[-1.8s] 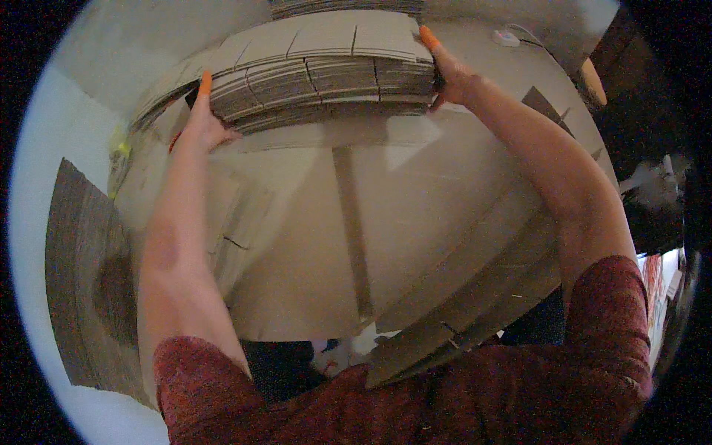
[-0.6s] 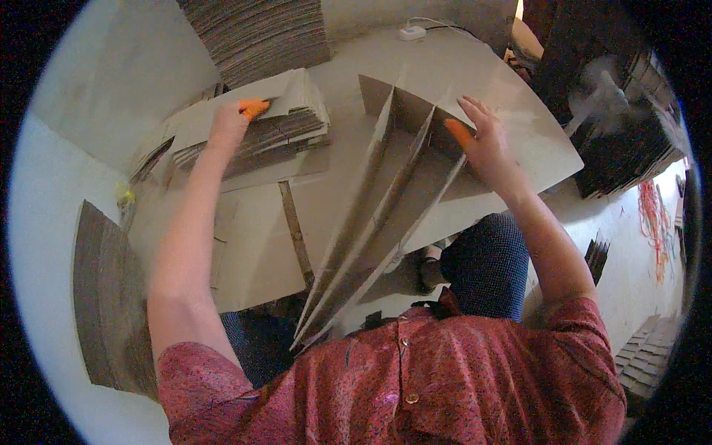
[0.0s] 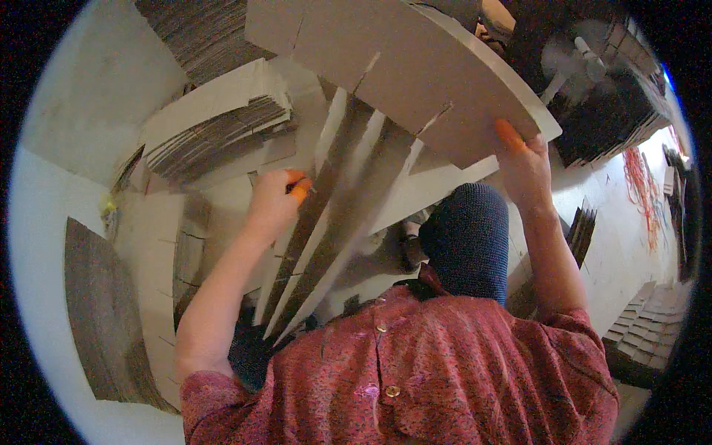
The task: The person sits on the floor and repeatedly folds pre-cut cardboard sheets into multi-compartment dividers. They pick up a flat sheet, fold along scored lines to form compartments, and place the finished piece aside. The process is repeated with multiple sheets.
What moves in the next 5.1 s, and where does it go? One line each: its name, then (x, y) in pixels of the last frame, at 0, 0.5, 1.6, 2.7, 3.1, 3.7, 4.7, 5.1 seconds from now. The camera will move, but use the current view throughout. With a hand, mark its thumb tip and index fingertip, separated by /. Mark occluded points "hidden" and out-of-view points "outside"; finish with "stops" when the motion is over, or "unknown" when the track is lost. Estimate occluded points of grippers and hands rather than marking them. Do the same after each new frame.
cardboard grid divider: (339, 195) (339, 195) (358, 207) (357, 192) (359, 195) (353, 191) (360, 166) (360, 166)
short slotted cardboard strip: (395, 72) (389, 97) (378, 138) (382, 142) (389, 148) (385, 150) (387, 138) (387, 138)
left hand: (305, 183)/(302, 174) (295, 199)/(293, 193) (368, 190)/(353, 171) (345, 164)/(341, 156) (344, 175)/(346, 169) (309, 159)/(300, 157) (249, 98)/(244, 91) (222, 94)/(220, 86)
right hand: (495, 123)/(489, 111) (486, 147)/(481, 138) (450, 172)/(447, 165) (450, 185)/(447, 180) (449, 183)/(446, 176) (459, 187)/(457, 183) (464, 155)/(462, 150) (469, 123)/(462, 102)

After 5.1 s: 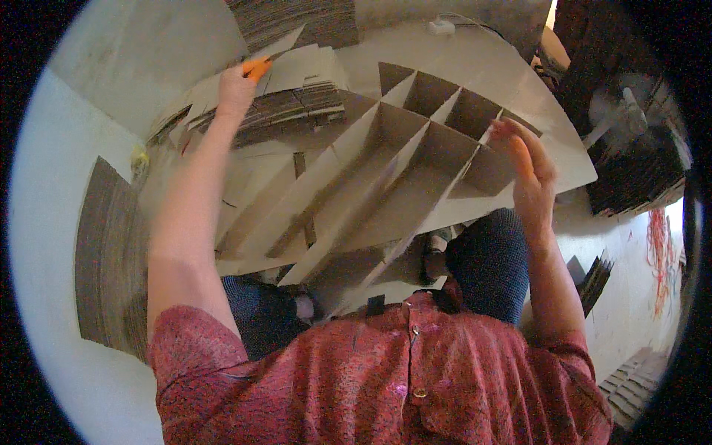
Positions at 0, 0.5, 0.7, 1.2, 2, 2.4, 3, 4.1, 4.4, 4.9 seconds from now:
cardboard grid divider: (389, 167) (389, 167) (389, 167) (389, 167) (404, 172) (410, 169) (405, 165) (411, 146) stops
short slotted cardboard strip: (250, 61) (406, 120) (396, 138) (398, 164) (384, 162) (389, 162) (384, 169) (405, 147) stops
short slotted cardboard strip: hidden hidden hidden hidden hidden hidden (266, 76) (257, 68) (291, 91) (383, 163)
left hand: (266, 69)/(265, 62) (313, 101)/(293, 80) (291, 110)/(291, 105) (308, 140)/(302, 137) (349, 201)/(339, 197) (340, 173)/(329, 161) (316, 167)/(312, 162) (269, 81)/(270, 76) (329, 131)/(339, 111) (284, 120)/(277, 108)
right hand: (508, 142)/(505, 120) (513, 162)/(505, 152) (498, 185)/(496, 176) (481, 209)/(476, 204) (469, 221)/(452, 181) (469, 220)/(449, 181) (472, 223)/(442, 187) (440, 176)/(427, 165) (449, 146)/(428, 141) (484, 213)/(480, 206)

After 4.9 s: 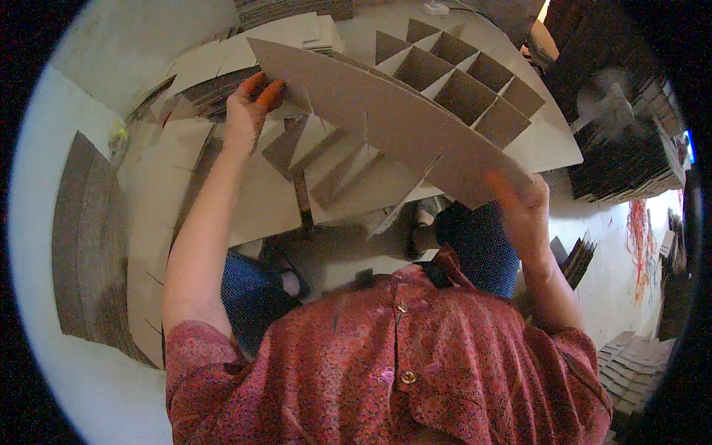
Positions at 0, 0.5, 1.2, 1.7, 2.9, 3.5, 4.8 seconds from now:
cardboard grid divider: (417, 102) (409, 123) (452, 131) (623, 211) (570, 306) stops
short slotted cardboard strip: (389, 120) (372, 158) hidden hidden hidden hidden hidden
short slotted cardboard strip: hidden (258, 45) (258, 45) (258, 45) (335, 123) (367, 186) (368, 192)
left hand: (277, 81)/(270, 71) (295, 125)/(291, 119) (400, 135)/(421, 140) (364, 183)/(370, 182) (315, 164)/(328, 142) (157, 198)/(151, 188) (163, 192)/(155, 189)
right hand: (489, 177)/(484, 170) (448, 206)/(445, 202) (436, 171)/(455, 141) (608, 257)/(626, 234) (452, 217)/(443, 206) (408, 220)/(400, 216) (419, 222)/(405, 220)

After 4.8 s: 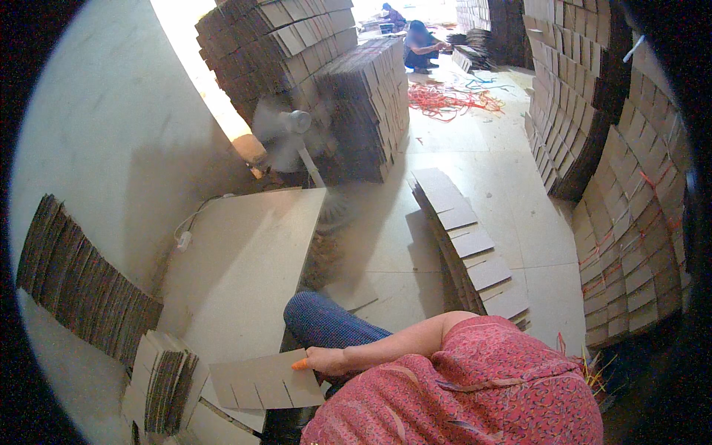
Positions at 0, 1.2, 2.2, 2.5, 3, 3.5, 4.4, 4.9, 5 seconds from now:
short slotted cardboard strip: (265, 382) (267, 378) (249, 374) (190, 385) (207, 379) (220, 393) (195, 398) (212, 388) (214, 386)
long slotted cardboard strip: hidden hidden outside outside (273, 435) (271, 430) (274, 419) (277, 411) (278, 408)
left hand: outside outside outside (212, 431)/(212, 432) (247, 400)/(248, 402) (242, 406)/(243, 401) (193, 440)/outside (222, 400)/(222, 397) (214, 416)/(198, 411)
right hand: (296, 365)/(296, 369) (298, 365)/(301, 369) (306, 361)/(305, 364) (264, 370)/(263, 370) (259, 358)/(256, 355) (272, 373)/(270, 368) (245, 373)/(225, 372) (251, 369)/(226, 364) (254, 366)/(225, 359)

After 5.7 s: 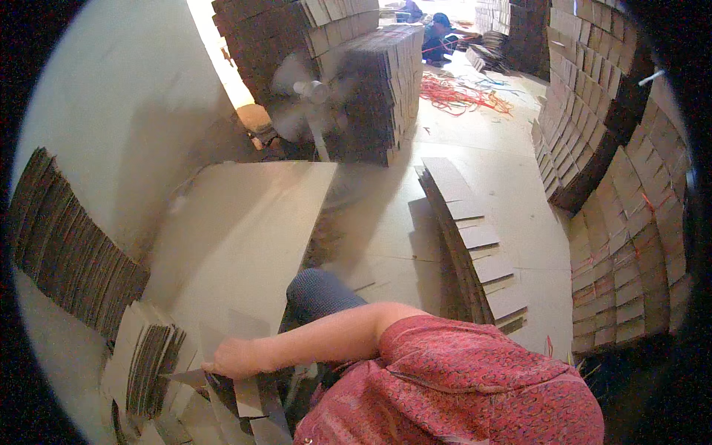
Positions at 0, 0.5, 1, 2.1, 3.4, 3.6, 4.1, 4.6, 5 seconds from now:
short slotted cardboard strip: (206, 380) (214, 383) (201, 361) (211, 341) (220, 253) (231, 245) (235, 250) stops
long slotted cardboard strip: (251, 406) (304, 405) (293, 394) (288, 383) (255, 337) (258, 332) (253, 356) stops
long slotted cardboard strip: outside outside (243, 442) (237, 406) (227, 332) (230, 326) (220, 354) stops
long slotted cardboard strip: outside outside outside (238, 433) (201, 324) (206, 306) (201, 345) stops
short slotted cardboard strip: hidden (125, 339) (125, 339) (125, 339) (127, 335) (128, 331) (112, 343) (185, 258) (196, 248)
left hand: outside outside (203, 402)/(205, 407) (202, 379)/(201, 384) (131, 345)/(127, 339) (132, 347)/(129, 343) (120, 348)/(118, 338) (206, 351)/(194, 341) (198, 374)/(199, 376)
right hand: (226, 369)/(211, 364) (264, 374)/(231, 373) (258, 349)/(223, 345) (254, 327)/(222, 325) (239, 246)/(226, 241) (235, 250)/(222, 235) (298, 322)/(296, 313) (268, 240)/(261, 241) (277, 232)/(269, 227)

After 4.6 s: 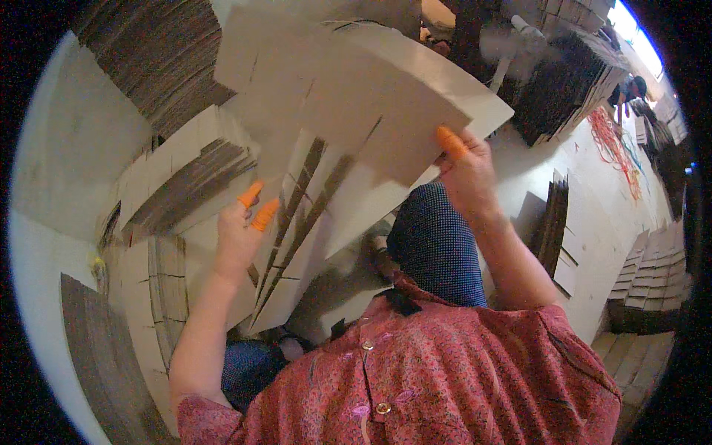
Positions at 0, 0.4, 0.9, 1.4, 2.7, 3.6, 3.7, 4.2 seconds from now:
long slotted cardboard strip: (323, 234) (323, 234) (323, 234) (323, 234) (323, 234) (354, 219) (354, 220) (338, 235)
long slotted cardboard strip: (303, 217) (303, 217) (303, 217) (303, 217) (306, 221) (313, 184) stops
long slotted cardboard strip: (278, 200) (278, 200) (278, 200) (278, 200) (278, 200) (278, 200) (278, 200) (245, 229)
short slotted cardboard strip: (339, 95) (346, 92) (331, 114) (336, 121) (337, 146) (343, 147) (338, 150) (323, 146)
left hand: (279, 208)/(269, 190) (250, 228)/(250, 230) (229, 238)/(231, 239) (214, 242)/(213, 241) (312, 200)/(299, 190) (351, 200)/(338, 203) (349, 201)/(338, 204) (277, 182)/(260, 179)
right hand: (438, 133)/(427, 129) (441, 130)/(434, 120) (431, 130)/(425, 122) (437, 130)/(429, 118) (421, 156)/(417, 150) (421, 155)/(416, 148) (416, 164)/(412, 157) (416, 176)/(396, 136)

